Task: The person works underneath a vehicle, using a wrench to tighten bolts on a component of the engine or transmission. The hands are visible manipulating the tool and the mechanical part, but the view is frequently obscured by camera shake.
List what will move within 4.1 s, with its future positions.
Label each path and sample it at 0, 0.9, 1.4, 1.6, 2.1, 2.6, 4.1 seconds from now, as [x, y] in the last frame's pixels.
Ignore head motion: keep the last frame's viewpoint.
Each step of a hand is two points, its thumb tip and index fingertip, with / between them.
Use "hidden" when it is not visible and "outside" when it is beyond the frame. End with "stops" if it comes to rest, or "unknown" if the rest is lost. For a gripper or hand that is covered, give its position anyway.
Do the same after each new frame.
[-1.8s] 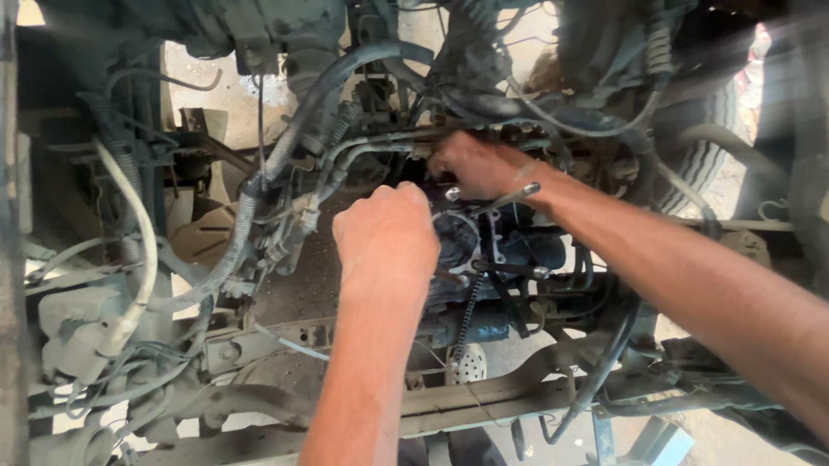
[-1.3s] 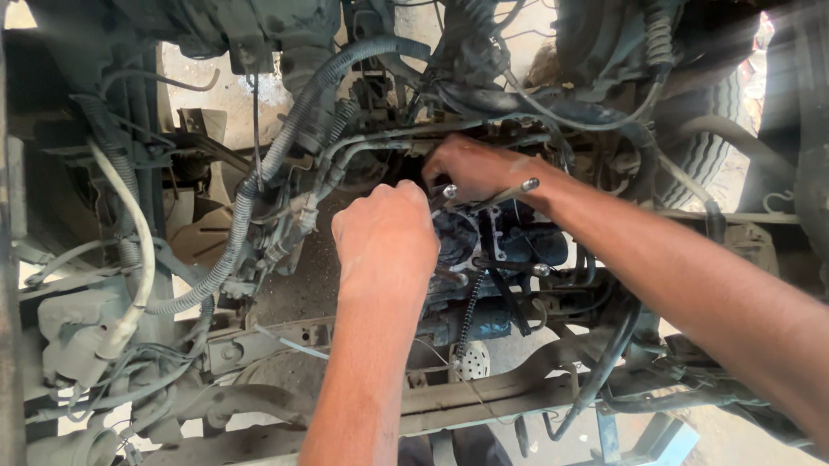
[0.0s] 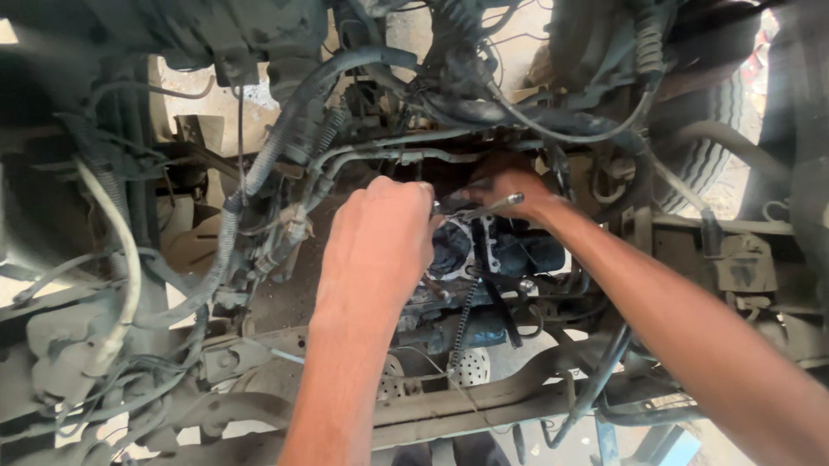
left hand: [431, 221]/[417, 216] [409, 223]/[414, 220] [415, 220]/[421, 219] [415, 221]/[420, 221] [415, 226]/[420, 225] [414, 221]/[418, 221] [424, 222]/[428, 219]
right hand: [464, 196]/[472, 189] [470, 200]/[486, 196] [480, 210]/[493, 216] [480, 217]/[488, 213] [474, 198]/[483, 188] [466, 198]/[466, 182] [444, 209]/[460, 192]

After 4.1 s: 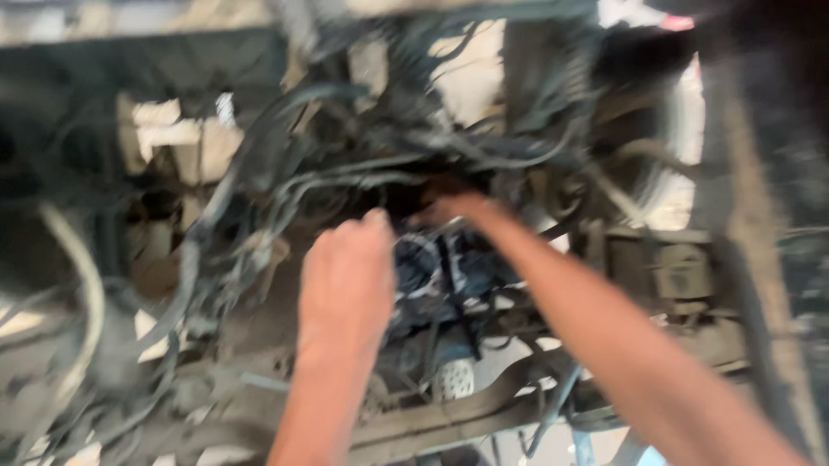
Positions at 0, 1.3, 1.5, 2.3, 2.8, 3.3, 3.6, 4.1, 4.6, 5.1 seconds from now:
small dark cleaning rag: hidden [452, 241] [447, 241] [459, 251] [444, 215] [461, 241] [448, 235] [459, 242] [449, 222] [458, 218]
left hand: [372, 243]/[376, 240] [374, 234]/[377, 239] [376, 235]/[376, 241] [375, 236]/[376, 239] [374, 239]/[374, 236] [374, 236]/[375, 239] [377, 241]/[379, 243] [369, 247]/[371, 241] [350, 265]/[353, 259] [338, 276]/[339, 274]
right hand: [413, 226]/[429, 210] [450, 238]/[451, 258] [446, 238]/[448, 257] [458, 239]/[461, 253] [452, 228]/[458, 241] [452, 232]/[463, 259] [452, 236]/[461, 252] [457, 241]/[460, 251] [442, 214]/[450, 232] [444, 209]/[453, 231]

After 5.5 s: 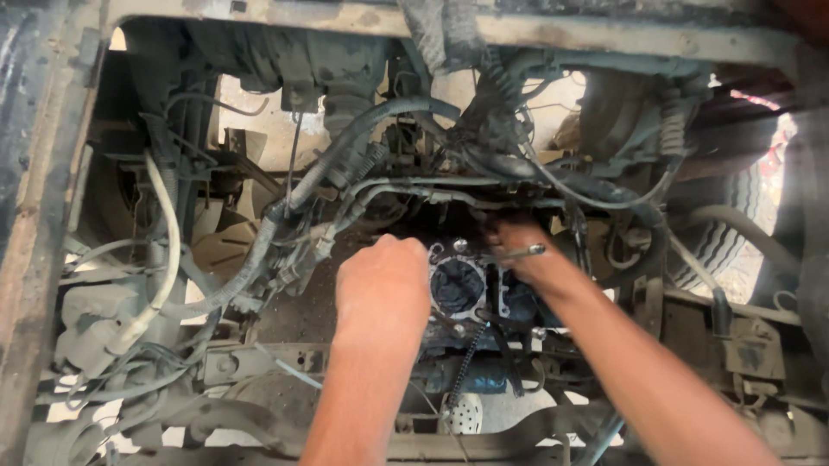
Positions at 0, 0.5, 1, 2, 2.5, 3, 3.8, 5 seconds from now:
small dark cleaning rag: [492, 230] [485, 234] [479, 237] [478, 234] [468, 229] [467, 233] [484, 230] [490, 233]
left hand: [407, 274]/[405, 268] [414, 274]/[413, 270] [415, 271]/[413, 264] [408, 262]/[408, 260] [394, 259]/[395, 253] [389, 259]/[388, 255] [457, 252]/[446, 244] [450, 243]/[442, 243]
right hand: [482, 222]/[485, 236] [476, 236]/[478, 244] [484, 227]/[480, 231] [475, 234]/[488, 236] [466, 222]/[464, 233] [464, 228]/[479, 229] [479, 226]/[492, 229] [479, 231]/[483, 230]

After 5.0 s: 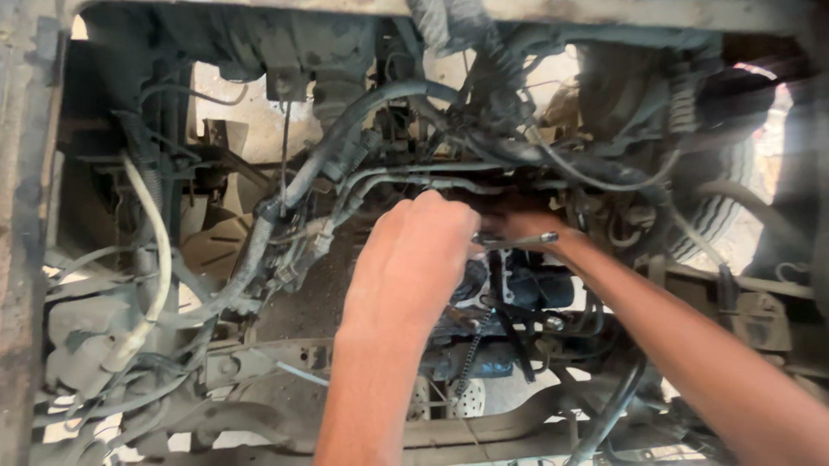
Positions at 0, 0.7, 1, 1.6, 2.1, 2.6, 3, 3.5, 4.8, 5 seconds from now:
small dark cleaning rag: [492, 224] [486, 223] [471, 232] [508, 262] [525, 251] [533, 250] [523, 246] [506, 253] [520, 243] [520, 246]
left hand: [462, 244]/[453, 244] [477, 251]/[462, 239] [488, 252]/[472, 234] [481, 248]/[471, 234] [486, 244]/[479, 228] [486, 253]/[473, 236] [488, 252]/[476, 234] stops
right hand: [481, 223]/[485, 220] [483, 219]/[491, 211] [469, 225]/[481, 221] [510, 257]/[518, 266] [536, 245]/[530, 241] [543, 269]/[536, 253] [525, 256]/[531, 246] [515, 258]/[509, 247] [537, 250]/[513, 236] [528, 250]/[515, 239]

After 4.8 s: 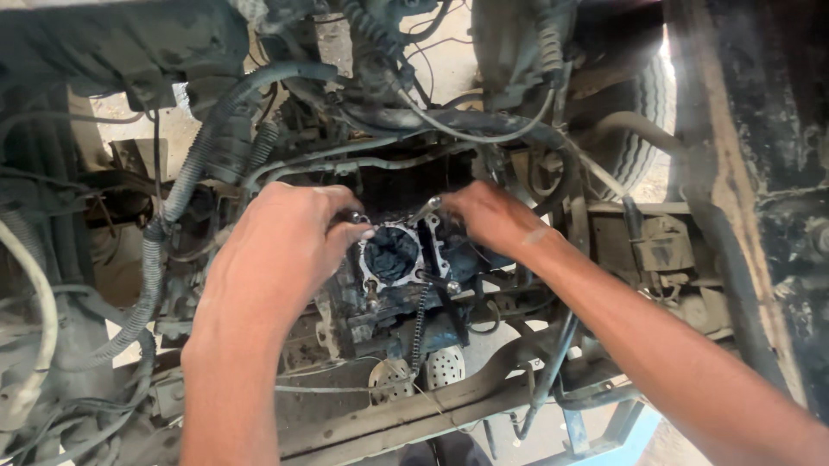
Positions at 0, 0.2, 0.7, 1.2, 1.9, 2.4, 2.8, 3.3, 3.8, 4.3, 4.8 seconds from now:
small dark cleaning rag: [448, 215] [448, 218] [439, 223] [445, 219] [452, 204] [451, 215] [449, 229] [456, 230] [463, 230] [470, 230] [462, 237]
right hand: [465, 219]/[440, 209] [456, 220]/[442, 212] [463, 224]/[434, 222] [473, 219]/[440, 220] [459, 214]/[450, 199] [462, 217]/[451, 208] [472, 235]/[444, 221] [467, 226]/[438, 221] [465, 224]/[428, 221] [467, 242]/[468, 224] [461, 245]/[459, 232]

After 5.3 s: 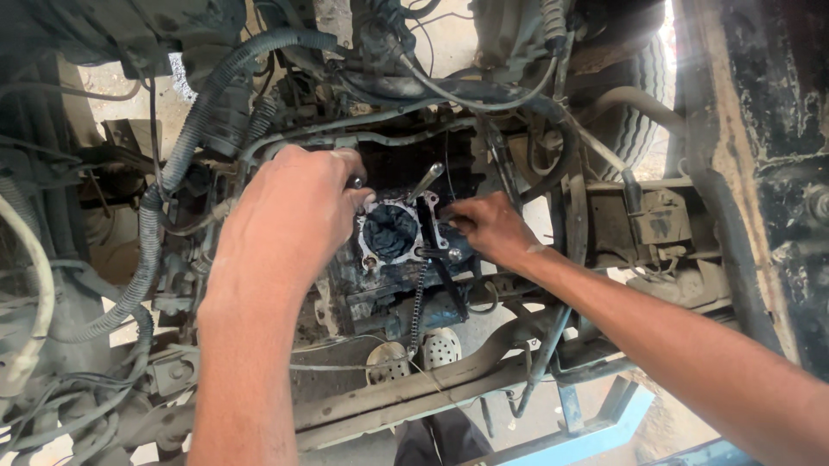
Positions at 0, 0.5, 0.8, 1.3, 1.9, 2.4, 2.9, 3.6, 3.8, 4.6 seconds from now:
small dark cleaning rag: [452, 220] [447, 217] [440, 219] [447, 211] [439, 205] [442, 211] [458, 196] [453, 214] [447, 220] [443, 223]
right hand: [458, 222]/[444, 214] [467, 221]/[434, 219] [463, 219]/[433, 220] [470, 211]/[442, 205] [459, 205]/[429, 204] [457, 215]/[433, 211] [461, 212]/[458, 200] [473, 217]/[449, 209] [461, 223]/[443, 219] [466, 229]/[442, 224]

